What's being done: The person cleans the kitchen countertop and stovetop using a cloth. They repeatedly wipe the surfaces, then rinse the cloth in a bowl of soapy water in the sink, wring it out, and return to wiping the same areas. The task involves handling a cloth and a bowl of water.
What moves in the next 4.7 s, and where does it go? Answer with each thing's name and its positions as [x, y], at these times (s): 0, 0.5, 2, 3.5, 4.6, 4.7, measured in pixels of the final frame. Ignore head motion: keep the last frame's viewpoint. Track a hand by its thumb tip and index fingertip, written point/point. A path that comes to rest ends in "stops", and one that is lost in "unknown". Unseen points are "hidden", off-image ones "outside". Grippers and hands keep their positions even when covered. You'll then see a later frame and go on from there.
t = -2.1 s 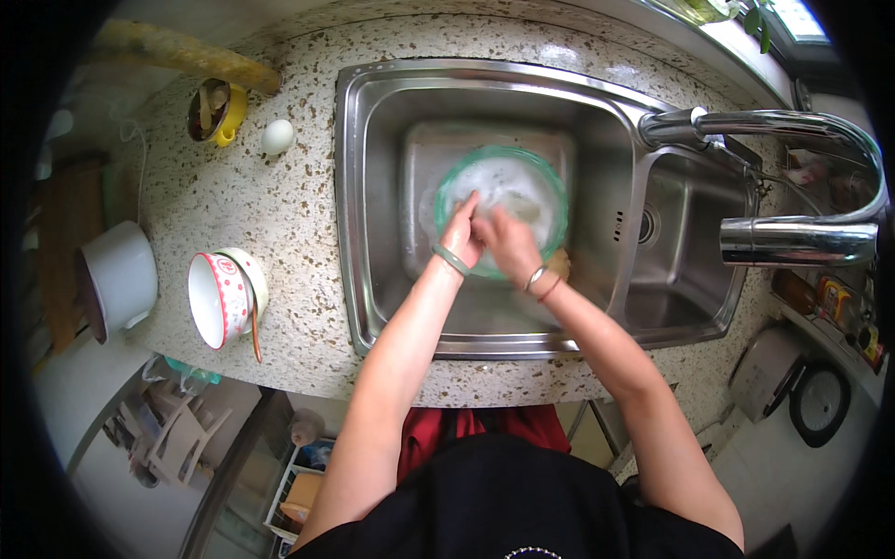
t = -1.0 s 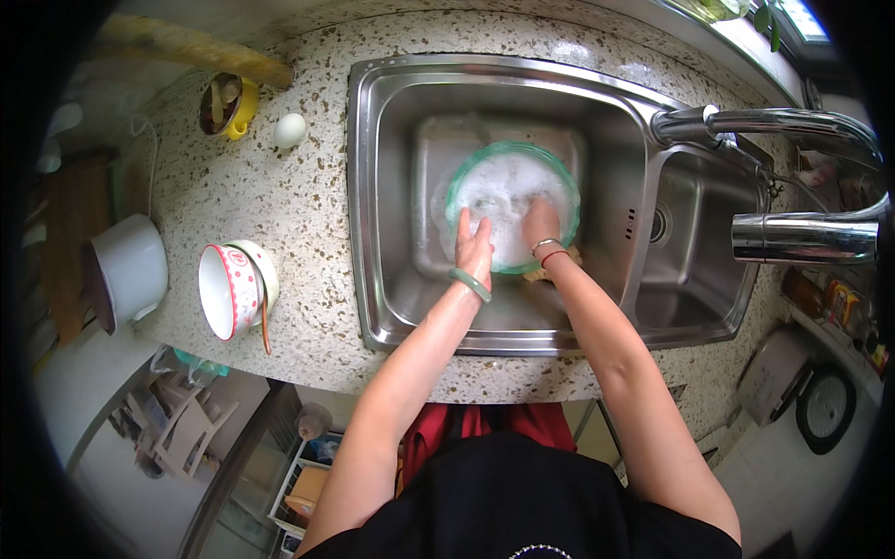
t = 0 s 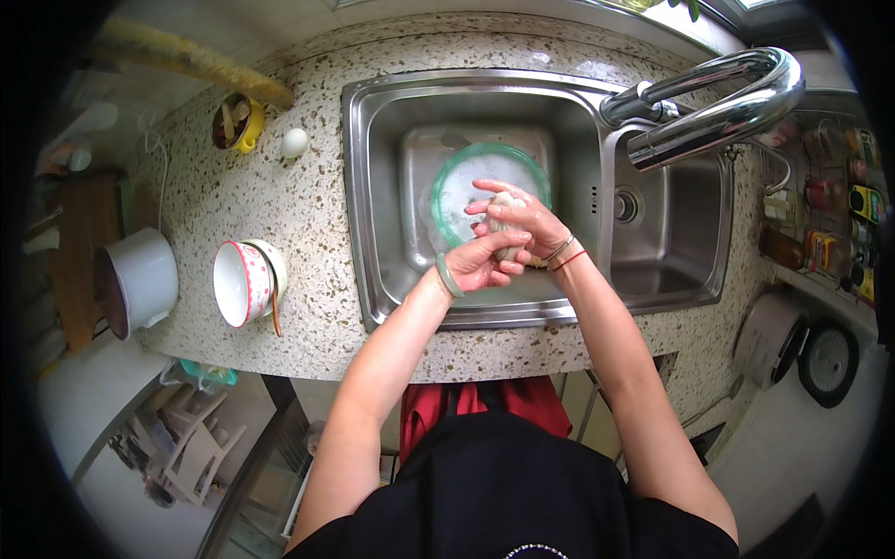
white cloth with green trim: [505, 226] [502, 226] [477, 209] [643, 281] [649, 507] [650, 507]
left hand: [526, 234]/[527, 244] [523, 241]/[510, 243] [447, 172]/[468, 176] [620, 287]/[632, 274] [668, 497]/[662, 493] [670, 495]/[664, 491]
right hand: [499, 204]/[478, 192] [493, 181]/[488, 204] [489, 230]/[493, 203] [651, 296]/[656, 275] [648, 523]/[648, 515] [648, 524]/[649, 517]

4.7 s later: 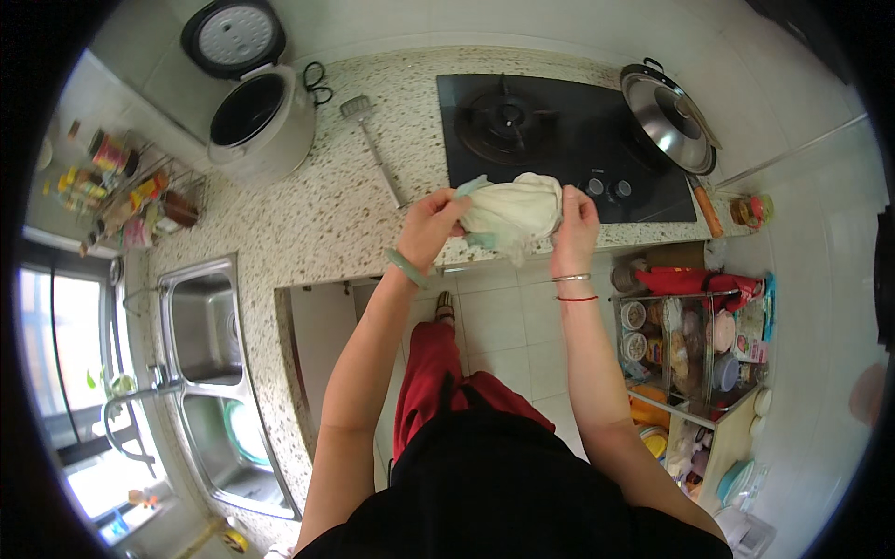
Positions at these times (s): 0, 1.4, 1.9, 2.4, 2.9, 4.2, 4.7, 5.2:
white cloth with green trim: [512, 212] [580, 103] [570, 77] [504, 65] [444, 70] [442, 143] [436, 84] [489, 74]
left hand: [461, 195]/[467, 202] [582, 124]/[586, 127] [569, 82]/[566, 84] [499, 70]/[500, 69] [430, 83]/[436, 75] [436, 138]/[432, 136] [458, 77]/[448, 84] [516, 68]/[503, 84]
right hand: [565, 188]/[557, 186] [564, 123]/[570, 112] [550, 85]/[555, 83] [493, 80]/[492, 80] [430, 92]/[433, 95] [436, 161]/[433, 158] [454, 100]/[446, 104] [503, 86]/[498, 88]

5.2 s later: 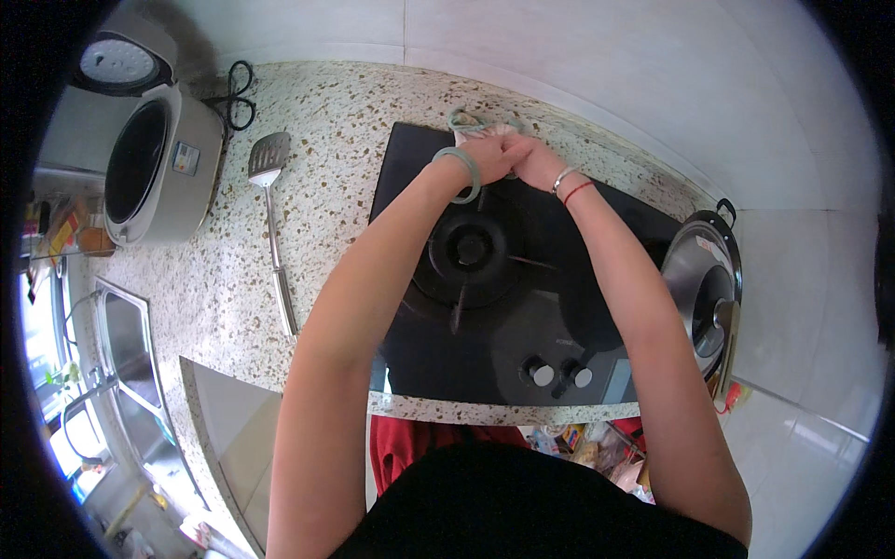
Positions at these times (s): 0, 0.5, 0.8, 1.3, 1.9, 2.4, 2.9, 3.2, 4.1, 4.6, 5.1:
white cloth with green trim: [485, 131] [563, 185] [618, 161] [585, 131] [566, 119] [576, 131] [552, 115] [519, 101] [532, 105] [505, 98] [438, 71]
left hand: [527, 146]/[503, 151] [586, 172]/[564, 159] [595, 179]/[605, 150] [557, 159]/[577, 134] [554, 148]/[571, 118] [527, 148]/[541, 130] [496, 128]/[520, 101] [474, 123]/[497, 92] [491, 121]/[513, 93] [459, 123]/[476, 88] [387, 101]/[403, 67]
right hand: [500, 156]/[493, 154] [565, 173]/[564, 173] [638, 161]/[632, 159] [575, 142]/[582, 128] [555, 138]/[559, 126] [547, 138]/[544, 122] [525, 124]/[521, 113] [502, 117]/[495, 105] [514, 121]/[508, 108] [491, 110]/[482, 96] [420, 91]/[412, 84]

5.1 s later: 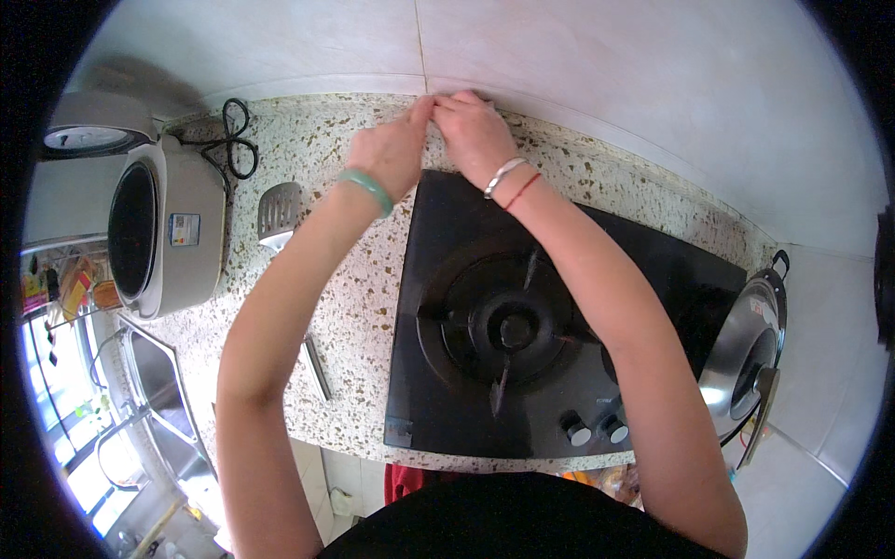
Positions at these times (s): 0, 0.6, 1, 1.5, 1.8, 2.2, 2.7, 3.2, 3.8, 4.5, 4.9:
white cloth with green trim: [475, 103] [456, 102] hidden hidden hidden [365, 104] [303, 102] [335, 107] [378, 116] [292, 119] [278, 118]
left hand: [415, 143]/[433, 99] [403, 140]/[419, 100] [477, 151]/[491, 113] [386, 144]/[396, 100] [443, 153]/[453, 107] [319, 134]/[330, 93] [267, 131]/[266, 98] [369, 134]/[365, 103] [359, 158]/[353, 118] [306, 127]/[267, 118] [287, 130]/[253, 120]
right hand: [455, 128]/[445, 120] [441, 126]/[431, 117] [507, 143]/[495, 124] [414, 124]/[405, 117] [479, 138]/[467, 120] [340, 121]/[338, 108] [274, 120]/[274, 109] [379, 125]/[370, 114] [362, 168]/[341, 135] unknown

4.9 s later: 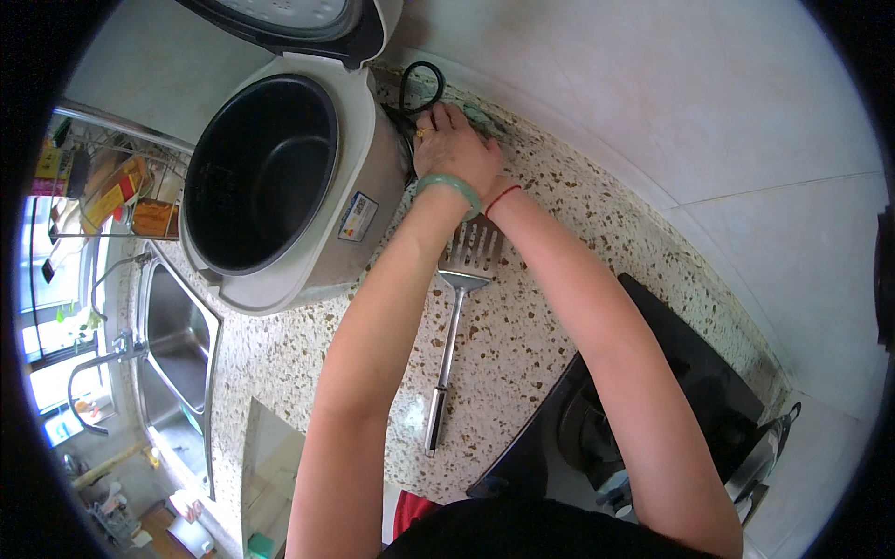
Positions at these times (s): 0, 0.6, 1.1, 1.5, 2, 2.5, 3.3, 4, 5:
white cloth with green trim: [477, 123] [531, 149] [597, 195] [652, 237] [696, 281] [716, 311] [739, 346] [741, 356] [680, 265]
left hand: [485, 144]/[442, 107] [550, 169]/[504, 130] [618, 219]/[574, 181] [675, 270]/[632, 230] [716, 322]/[678, 275] [727, 358]/[710, 304] [734, 386]/[734, 344] [739, 385]/[741, 350] [673, 278]/[685, 262]

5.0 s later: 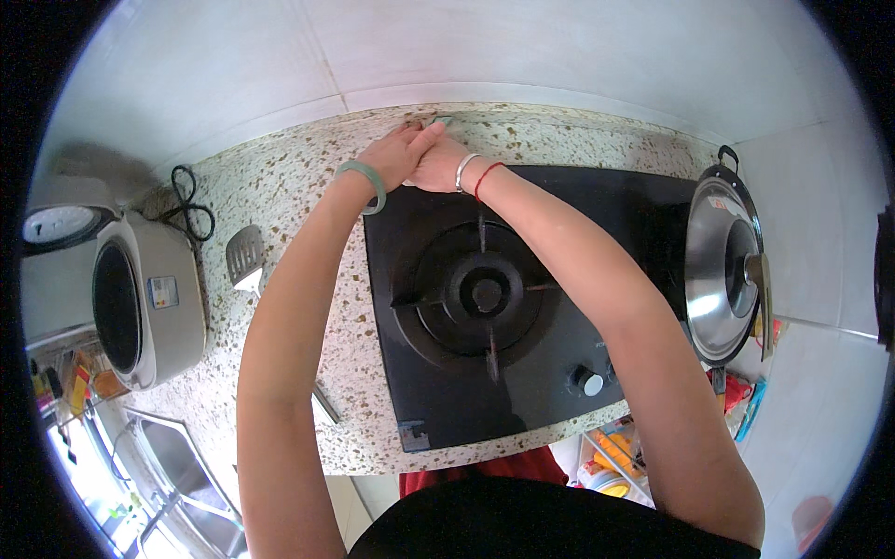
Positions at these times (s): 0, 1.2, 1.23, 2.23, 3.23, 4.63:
white cloth with green trim: [439, 127] [361, 304] [364, 313] [604, 145] [563, 115] [545, 146]
left hand: [426, 143]/[439, 121] [372, 349]/[364, 321] [376, 359]/[365, 330] [591, 166]/[578, 135] [513, 135]/[543, 113] [509, 218]/[509, 155]
right hand: [400, 167]/[399, 157] [358, 359]/[348, 342] [362, 366]/[351, 348] [625, 127]/[621, 131] [558, 120]/[564, 113] [576, 115]/[563, 100]

